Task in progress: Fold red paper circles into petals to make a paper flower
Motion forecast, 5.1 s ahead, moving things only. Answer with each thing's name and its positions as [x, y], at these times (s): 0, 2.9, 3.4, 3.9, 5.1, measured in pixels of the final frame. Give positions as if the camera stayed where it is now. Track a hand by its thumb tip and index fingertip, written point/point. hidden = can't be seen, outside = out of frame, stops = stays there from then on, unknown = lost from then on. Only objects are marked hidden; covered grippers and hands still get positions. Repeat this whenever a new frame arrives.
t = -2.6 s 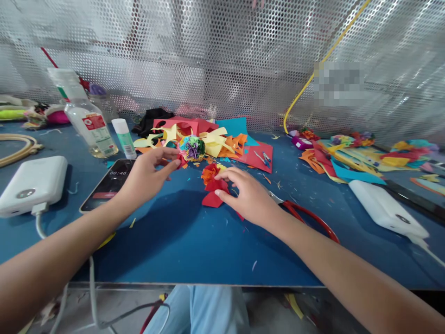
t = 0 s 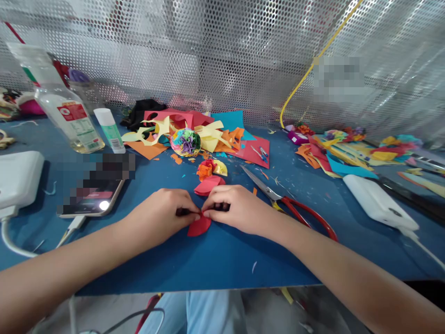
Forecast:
red paper circle: [200, 225] [201, 224] [201, 225] [202, 218] [197, 210]
right hand: [207, 213]/[202, 213] [212, 213]/[214, 216] [211, 210]/[207, 211] [212, 201]/[213, 203] [210, 199]/[205, 198]

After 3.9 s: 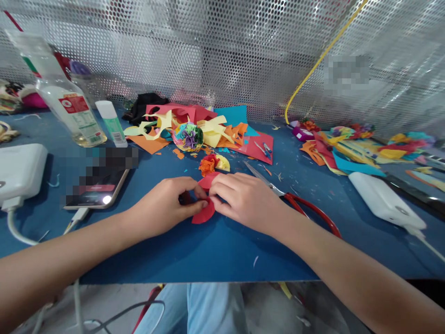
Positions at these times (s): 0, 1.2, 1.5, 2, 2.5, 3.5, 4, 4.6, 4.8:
red paper circle: [204, 212] [199, 203] [200, 197] [207, 198] [207, 199] [206, 205] stops
left hand: [206, 203]/[205, 204] [206, 195]/[207, 199] [204, 190]/[206, 189] [206, 190]/[208, 194] [207, 191]/[211, 192] [206, 193]/[208, 196] [205, 193]/[207, 199] [205, 200]/[202, 200] [205, 196]/[201, 198]
right hand: [214, 195]/[214, 197] [212, 192]/[207, 191] [214, 188]/[212, 189] [215, 191]/[213, 195] [213, 191]/[213, 197] [215, 190]/[213, 195] [214, 190]/[214, 196] stops

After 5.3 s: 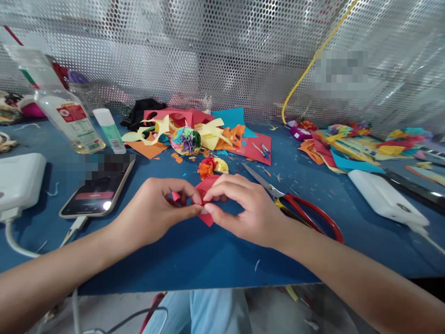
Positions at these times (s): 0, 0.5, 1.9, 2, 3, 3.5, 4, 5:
red paper circle: [206, 215] [202, 210] [201, 230] [201, 230] [202, 231] [203, 232] [200, 229] [202, 227]
left hand: [205, 207]/[198, 208] [206, 211]/[200, 209] [197, 221]/[205, 223] [197, 221]/[205, 224] [197, 222]/[204, 225] [197, 223]/[201, 231] [200, 213]/[201, 222] [198, 214]/[203, 222]
right hand: [209, 205]/[207, 205] [206, 206]/[208, 212] [211, 216]/[203, 215] [210, 217]/[202, 216] [210, 215]/[203, 216] [213, 216]/[206, 220] [211, 212]/[208, 216] [209, 212]/[209, 217]

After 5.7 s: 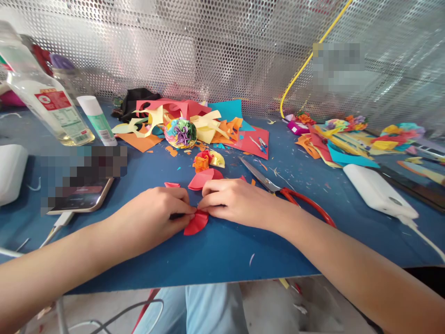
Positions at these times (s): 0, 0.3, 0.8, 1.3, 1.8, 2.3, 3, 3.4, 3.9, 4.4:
red paper circle: [196, 223] [198, 221] [194, 222] [194, 221] [200, 197] [199, 198] [199, 199] [195, 220] [193, 232] [194, 229]
left hand: [191, 216]/[195, 225] [190, 218]/[191, 228] [191, 211]/[197, 220] [196, 206]/[195, 215] [193, 198]/[202, 202] [197, 194]/[204, 199] [197, 193]/[203, 198] [194, 205]/[198, 202] [196, 216]/[193, 208] [193, 216]/[194, 210]
right hand: [207, 208]/[199, 213] [214, 206]/[209, 211] [210, 210]/[201, 210] [206, 203]/[202, 206] [204, 194]/[198, 197] [205, 190]/[202, 193] [206, 195]/[203, 199] [203, 202]/[202, 203] [202, 211]/[202, 213] [204, 211]/[200, 209]

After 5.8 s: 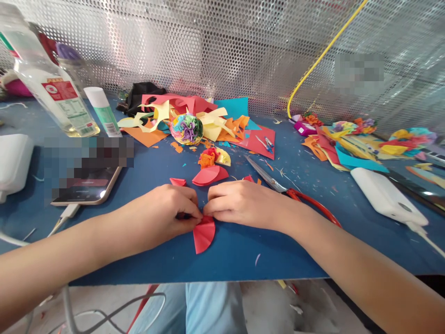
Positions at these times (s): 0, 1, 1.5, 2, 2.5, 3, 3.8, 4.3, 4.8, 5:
red paper circle: [204, 234] [198, 204] [204, 204] [204, 206] [203, 204] [206, 206] [200, 199] [210, 187] [209, 192] [207, 192]
left hand: [199, 219]/[202, 230] [201, 191]/[202, 197] [205, 196]/[209, 201] [204, 197]/[205, 202] [201, 194]/[200, 200] [202, 202]/[203, 204] [202, 202]/[200, 197] [206, 192]/[202, 181] [206, 190]/[201, 188] [209, 197]/[204, 192]
right hand: [211, 213]/[207, 218] [209, 193]/[208, 194] [211, 199]/[210, 203] [210, 200]/[212, 204] [210, 201]/[208, 202] [209, 197]/[208, 202] [205, 198]/[205, 200] [211, 194]/[206, 182] [211, 193]/[209, 200] [210, 192]/[209, 202]

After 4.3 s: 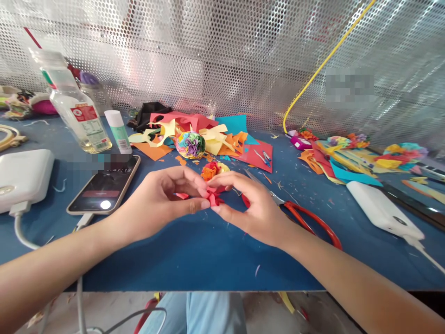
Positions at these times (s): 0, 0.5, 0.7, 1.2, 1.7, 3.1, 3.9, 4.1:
left hand: [210, 204]/[207, 194] [210, 202]/[206, 200] [213, 208]/[208, 203] [207, 199]/[210, 196] [208, 206]/[206, 208] [210, 202]/[208, 202] [210, 213]/[215, 204] [207, 204]/[212, 209]
right hand: [214, 205]/[210, 194] [214, 205]/[213, 211] [213, 204]/[213, 212] [213, 206]/[211, 211] [214, 207]/[223, 222] [218, 201]/[217, 214] [214, 193]/[204, 193] [213, 197]/[205, 192]

